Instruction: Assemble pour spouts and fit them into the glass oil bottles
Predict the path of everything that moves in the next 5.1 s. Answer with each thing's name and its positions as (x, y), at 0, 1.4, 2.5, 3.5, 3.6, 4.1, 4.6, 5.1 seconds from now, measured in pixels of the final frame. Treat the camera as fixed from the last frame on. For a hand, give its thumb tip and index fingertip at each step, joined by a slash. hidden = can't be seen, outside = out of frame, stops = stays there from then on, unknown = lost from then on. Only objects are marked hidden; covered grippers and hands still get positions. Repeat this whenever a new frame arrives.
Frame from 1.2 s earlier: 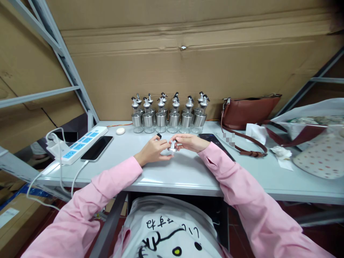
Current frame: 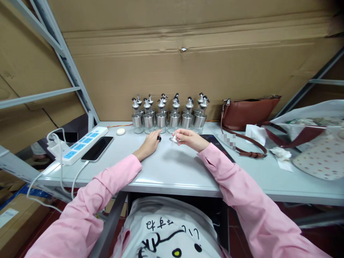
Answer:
black spout stopper: (159, 138) (169, 137) stops
left hand: (159, 140)/(163, 131) (166, 142)/(167, 139) (166, 141)/(167, 139) (166, 144)/(169, 133) stops
right hand: (175, 135)/(173, 137) (179, 129)/(176, 132) (176, 131)/(176, 132) (171, 145)/(169, 131) (171, 145)/(169, 132) (172, 143)/(173, 137) stops

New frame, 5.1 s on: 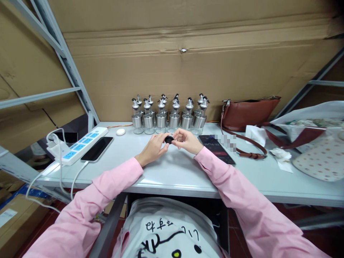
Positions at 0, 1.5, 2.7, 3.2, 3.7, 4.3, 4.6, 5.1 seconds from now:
black spout stopper: (169, 140) (170, 141) (170, 146) (170, 146) (170, 147) (169, 138) (168, 139) (163, 140)
left hand: (167, 144)/(171, 135) (168, 144)/(168, 137) (169, 149)/(167, 152) (167, 150)/(164, 153) (166, 151)/(163, 153) (168, 144)/(169, 138) (169, 144)/(170, 137) (164, 142)/(168, 138)
right hand: (170, 143)/(174, 138) (172, 145)/(172, 137) (173, 149)/(170, 142) (172, 150)/(170, 143) (171, 151)/(171, 145) (172, 142)/(173, 135) (170, 143)/(172, 138) (182, 145)/(178, 144)

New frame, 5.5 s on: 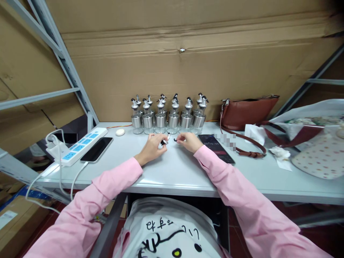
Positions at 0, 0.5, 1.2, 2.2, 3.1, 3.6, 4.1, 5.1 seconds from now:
black spout lever: (176, 140) (172, 133) (171, 136) (172, 139) (171, 140) (171, 140) (170, 139) (168, 135)
left hand: (163, 146)/(167, 142) (162, 146)/(167, 134) (164, 147)/(168, 133) (165, 149)/(171, 135) (163, 150)/(171, 136) (165, 150)/(171, 134) (164, 148)/(170, 130) (165, 147)/(168, 130)
right hand: (177, 142)/(177, 142) (174, 137)/(173, 133) (174, 139)/(173, 136) (174, 141)/(170, 139) (172, 143)/(168, 142) (170, 143)/(169, 141) (170, 142)/(169, 141) (171, 139)/(168, 140)

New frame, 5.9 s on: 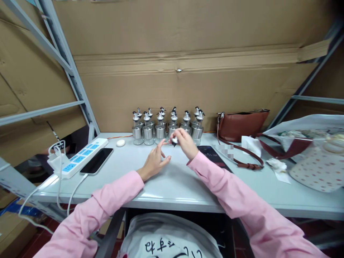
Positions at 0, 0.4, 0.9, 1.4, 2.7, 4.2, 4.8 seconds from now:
silver pour spout cover: (175, 139) hidden hidden hidden (181, 132) (177, 137) (190, 132)
black spout stopper: (174, 143) (192, 101) (192, 99) (192, 97) (179, 136) (176, 141) hidden
glass oil bottle with steel sleeve: hidden hidden hidden (186, 114) (174, 157) (175, 158) (187, 149)
left hand: (168, 157)/(167, 142) (169, 162)/(172, 151) (169, 163)/(173, 153) (169, 163)/(173, 154) (175, 171)/(174, 157) (176, 171)/(171, 160) (176, 170)/(175, 160)
right hand: (174, 129)/(174, 135) (189, 102)/(190, 101) (190, 115)/(187, 113) (191, 96)/(191, 95) (179, 133)/(176, 136) (170, 129)/(171, 131) (184, 126)/(186, 125)

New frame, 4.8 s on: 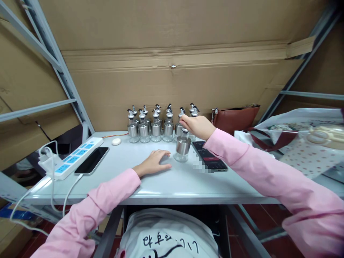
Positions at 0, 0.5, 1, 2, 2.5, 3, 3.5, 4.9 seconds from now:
silver pour spout cover: (185, 128) (184, 121) (181, 117) (181, 114) stops
glass oil bottle with steel sleeve: (183, 145) (182, 136) (180, 129) stops
glass oil bottle with steel sleeve: (133, 130) (133, 130) (133, 130) (133, 130) (133, 130) (133, 130) (133, 130) (161, 146)
silver pour spout with black stopper: (131, 115) (131, 115) (131, 115) (131, 116) (130, 115) (131, 116) (131, 115) (167, 139)
black spout lever: (129, 110) (129, 110) (129, 110) (129, 111) (129, 110) (130, 111) (129, 110) (169, 136)
left hand: (172, 167)/(171, 156) (171, 166)/(171, 158) (171, 167)/(172, 160) (139, 135)/(122, 120) (141, 134)/(124, 122) (141, 134)/(131, 124) (141, 136)/(131, 128) (169, 155)/(160, 140)
right hand: (179, 123)/(181, 122) (181, 128)/(179, 118) (180, 123)/(178, 114) unknown

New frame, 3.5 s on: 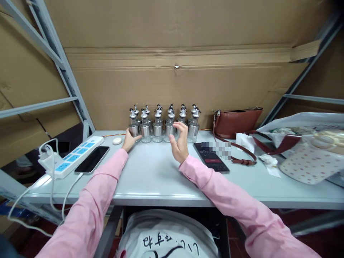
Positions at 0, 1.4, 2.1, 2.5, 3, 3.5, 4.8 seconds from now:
glass oil bottle with steel sleeve: (134, 130) (162, 146) (168, 152) (163, 146) (129, 129) (134, 129) (135, 130)
silver pour spout with black stopper: (133, 115) (169, 140) (173, 140) (190, 124) (186, 126) (183, 127) (159, 148)
black spout lever: (131, 110) (172, 136) (172, 133) hidden hidden hidden (163, 143)
left hand: (142, 136)/(132, 127) (170, 155)/(162, 140) (175, 164)/(170, 146) (171, 154)/(163, 141) (136, 132)/(126, 128) (138, 134)/(130, 127) (164, 149)/(161, 152)
right hand: (171, 135)/(172, 126) (164, 147)/(162, 136) (171, 143)/(167, 143) (195, 122)/(185, 126) (186, 123)/(185, 128) (182, 125)/(181, 125) (161, 147)/(162, 145)

